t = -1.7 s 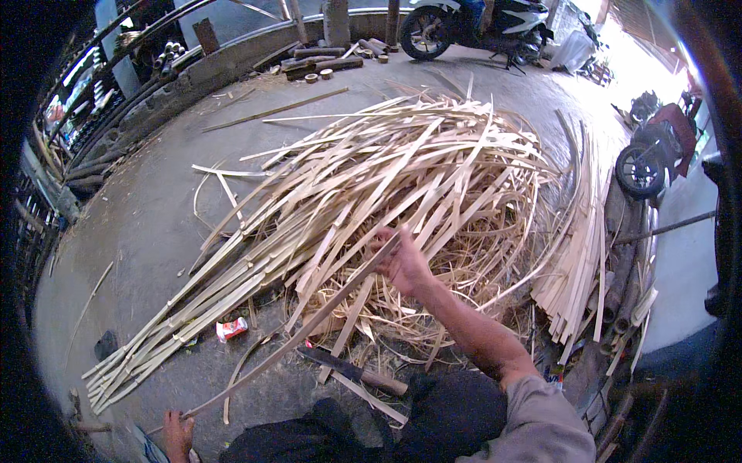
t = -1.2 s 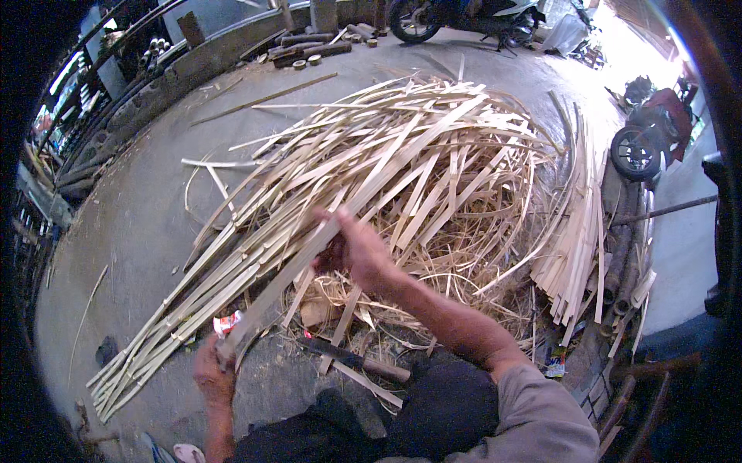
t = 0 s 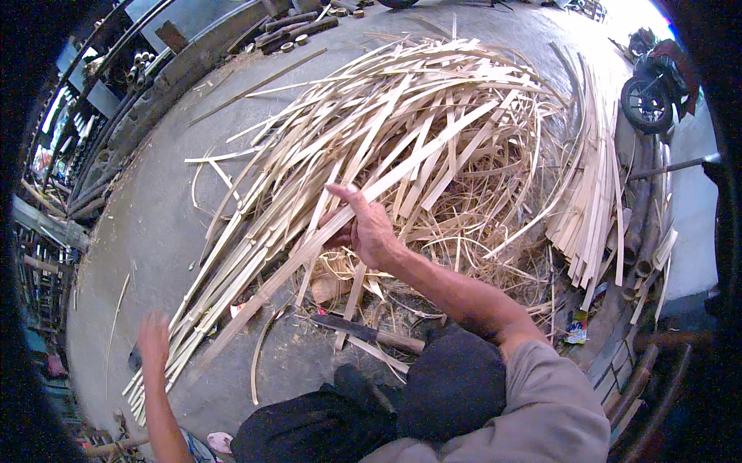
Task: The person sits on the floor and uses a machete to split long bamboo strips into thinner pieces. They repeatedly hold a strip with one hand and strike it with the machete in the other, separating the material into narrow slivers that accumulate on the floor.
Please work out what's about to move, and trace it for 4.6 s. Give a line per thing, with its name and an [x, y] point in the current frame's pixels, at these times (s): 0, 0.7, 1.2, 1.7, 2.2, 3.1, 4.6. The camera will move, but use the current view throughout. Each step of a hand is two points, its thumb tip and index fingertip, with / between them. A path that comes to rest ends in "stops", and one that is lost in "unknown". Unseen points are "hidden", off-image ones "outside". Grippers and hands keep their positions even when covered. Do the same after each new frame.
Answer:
long flat bamboo strip: [345, 215] [394, 191] [320, 296] [327, 299] [326, 294] [321, 298] [338, 288]
machete with wooden handle: [366, 333] [362, 332] [395, 300] [427, 200] [427, 205] [427, 217] [421, 228]
left hand: [162, 323]/[156, 318] [410, 170]/[398, 176] [370, 258]/[361, 267] [298, 310]/[297, 320] [409, 235]/[398, 220] [400, 239]/[399, 236] [403, 246]/[402, 255]
right hand: [347, 186]/[327, 189] [374, 345]/[367, 326] [418, 313]/[403, 301] [426, 219]/[425, 198] [380, 269]/[375, 253] [428, 247]/[419, 244] [436, 252]/[424, 259]

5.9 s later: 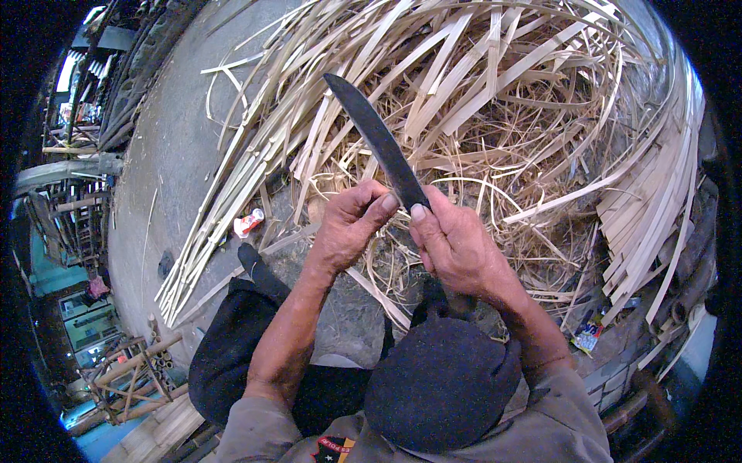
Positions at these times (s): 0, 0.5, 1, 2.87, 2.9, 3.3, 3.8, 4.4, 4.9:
long flat bamboo strip: [288, 241] [291, 242] [295, 239] [247, 100] [298, 71] [385, 63] [444, 24] outside outside
machete with wooden handle: [398, 174] [401, 177] [415, 182] [479, 181] [482, 178] [466, 153] [374, 208] [557, 187] [564, 175]
left hand: [394, 198]/[393, 208] [406, 211]/[403, 219] [414, 212]/[410, 217] [276, 50]/[274, 52] [341, 57]/[327, 42] [407, 63]/[396, 77] [479, 9]/[435, 32] outside/[380, 16] outside
right hand: [416, 208]/[409, 203] [419, 213]/[419, 217] [411, 232]/[418, 215] [470, 199]/[475, 194] [470, 196]/[475, 192] [449, 178]/[440, 159] [367, 218]/[359, 175] [450, 227]/[439, 205] [419, 237]/[406, 225]

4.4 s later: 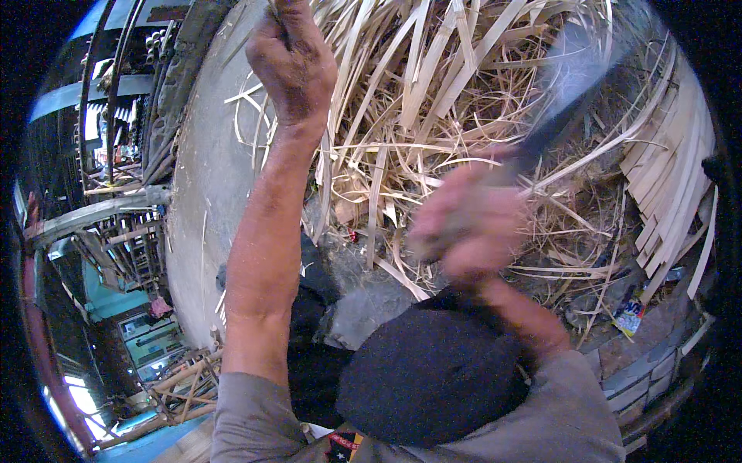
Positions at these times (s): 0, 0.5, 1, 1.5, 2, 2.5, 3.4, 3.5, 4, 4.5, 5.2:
long flat bamboo strip: [278, 17] [249, 24] [246, 17] [285, 18] [387, 139] [360, 176] [408, 128] [408, 126] [397, 121] [394, 120] [372, 162]
machete with wooden handle: [533, 145] [544, 130] [630, 150] [386, 247] [404, 82] [505, 5] [402, 135] [402, 139] [393, 138] [390, 142] [449, 66]
left hand: outside/[303, 39] outside/[274, 29] outside/[263, 18] outside/[304, 23] [370, 125]/[377, 111] [323, 247]/[311, 224] [407, 143]/[412, 158] [404, 143]/[408, 154] [399, 153]/[399, 166] [393, 156]/[392, 176] [354, 234]/[360, 232]
right hand: [414, 207]/[410, 188] [392, 221]/[392, 212] [416, 199]/[420, 211] [404, 267]/[421, 271] [395, 119]/[407, 117] [499, 16]/[493, 32] [435, 159]/[451, 147] [434, 164]/[447, 152] [431, 152]/[439, 144] [431, 153]/[434, 142] [483, 90]/[493, 83]

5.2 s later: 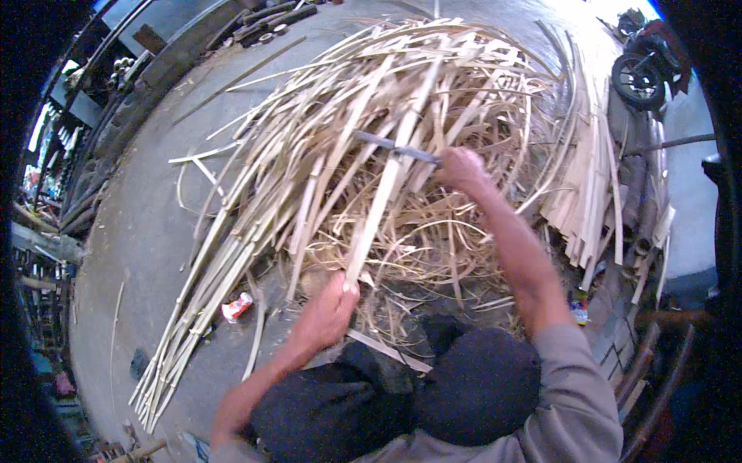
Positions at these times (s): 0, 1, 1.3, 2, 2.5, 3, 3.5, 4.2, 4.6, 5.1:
long flat bamboo strip: [373, 220] [373, 206] [360, 227] [350, 241] [341, 270] [364, 258] [354, 252] [359, 264] [358, 254] [360, 254]
machete with wooden handle: [415, 154] [372, 227] [401, 183] [411, 148] [500, 118] [398, 188] [389, 209] [364, 248] [383, 229] [370, 254]
left hand: [357, 286]/[354, 288] [367, 249]/[370, 256] [346, 291]/[346, 304] [315, 322]/[315, 335] [314, 315]/[313, 331] [351, 297]/[348, 310] [337, 279]/[336, 296] [342, 287]/[334, 305] [337, 276]/[332, 298] [340, 275]/[335, 300]
right hand: [440, 173]/[447, 168] [411, 234]/[413, 224] [436, 195]/[440, 189] [440, 178]/[446, 173] [492, 147]/[502, 146] [390, 211]/[395, 212] [395, 222]/[397, 234] [382, 254]/[391, 270] [391, 248]/[396, 266] [385, 260]/[396, 280]

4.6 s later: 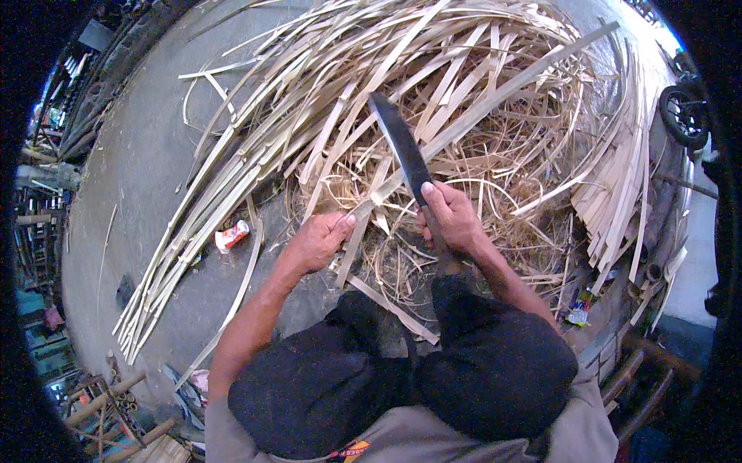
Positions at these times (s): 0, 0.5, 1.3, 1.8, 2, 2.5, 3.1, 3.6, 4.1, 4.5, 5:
long flat bamboo strip: [380, 196] [384, 197] [373, 202] [348, 188] [352, 167] [312, 139] [382, 163] [425, 14] outside outside outside
machete with wooden handle: [415, 174] [395, 198] [440, 164] [488, 172] [475, 184] [446, 133] [397, 179] [373, 200] [372, 219] [559, 165] [587, 168]
left hand: [353, 217]/[341, 240] [357, 217]/[346, 243] [350, 218]/[335, 244] [323, 196]/[313, 213] [324, 179]/[312, 197] [269, 184]/[263, 209] [378, 150]/[355, 143] [451, 1]/[426, 35] outside/[393, 13] outside/[382, 8] outside/[372, 5]
right hand: [420, 197]/[421, 218] [411, 209]/[418, 233] [448, 175]/[438, 204] [480, 184]/[465, 194] [470, 186]/[456, 191] [443, 154]/[426, 163] [402, 194]/[401, 201] [378, 223]/[368, 196] [381, 240]/[383, 246] [504, 187]/[472, 182] [524, 182]/[494, 187]

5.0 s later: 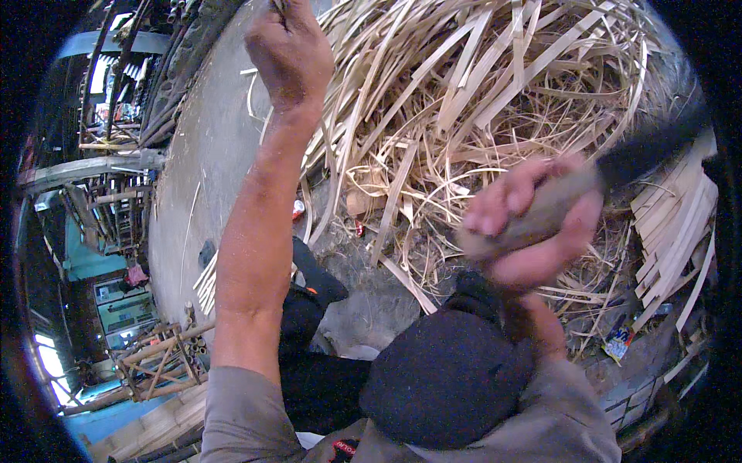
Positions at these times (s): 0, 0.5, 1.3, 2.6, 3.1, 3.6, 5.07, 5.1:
long flat bamboo strip: [281, 14] [291, 16] [324, 5] [302, 17] [395, 141] [350, 134] [454, 142] [452, 138]
machete with wooden handle: [603, 174] [453, 136] [380, 204] [382, 198] [412, 102] [515, 7] [510, 90] [507, 89]
left hand: outside/[294, 29] outside/[302, 31] outside/[336, 20] outside/[324, 28] [389, 142]/[350, 93] [314, 186]/[316, 171] [434, 178]/[430, 185] [427, 181]/[423, 186]
right hand: [488, 193]/[463, 194] [448, 182]/[427, 195] [388, 225]/[386, 246] [379, 216]/[383, 219] [401, 106]/[408, 108] [514, 5]/[497, 21] [538, 125]/[545, 115] [542, 123]/[549, 111]

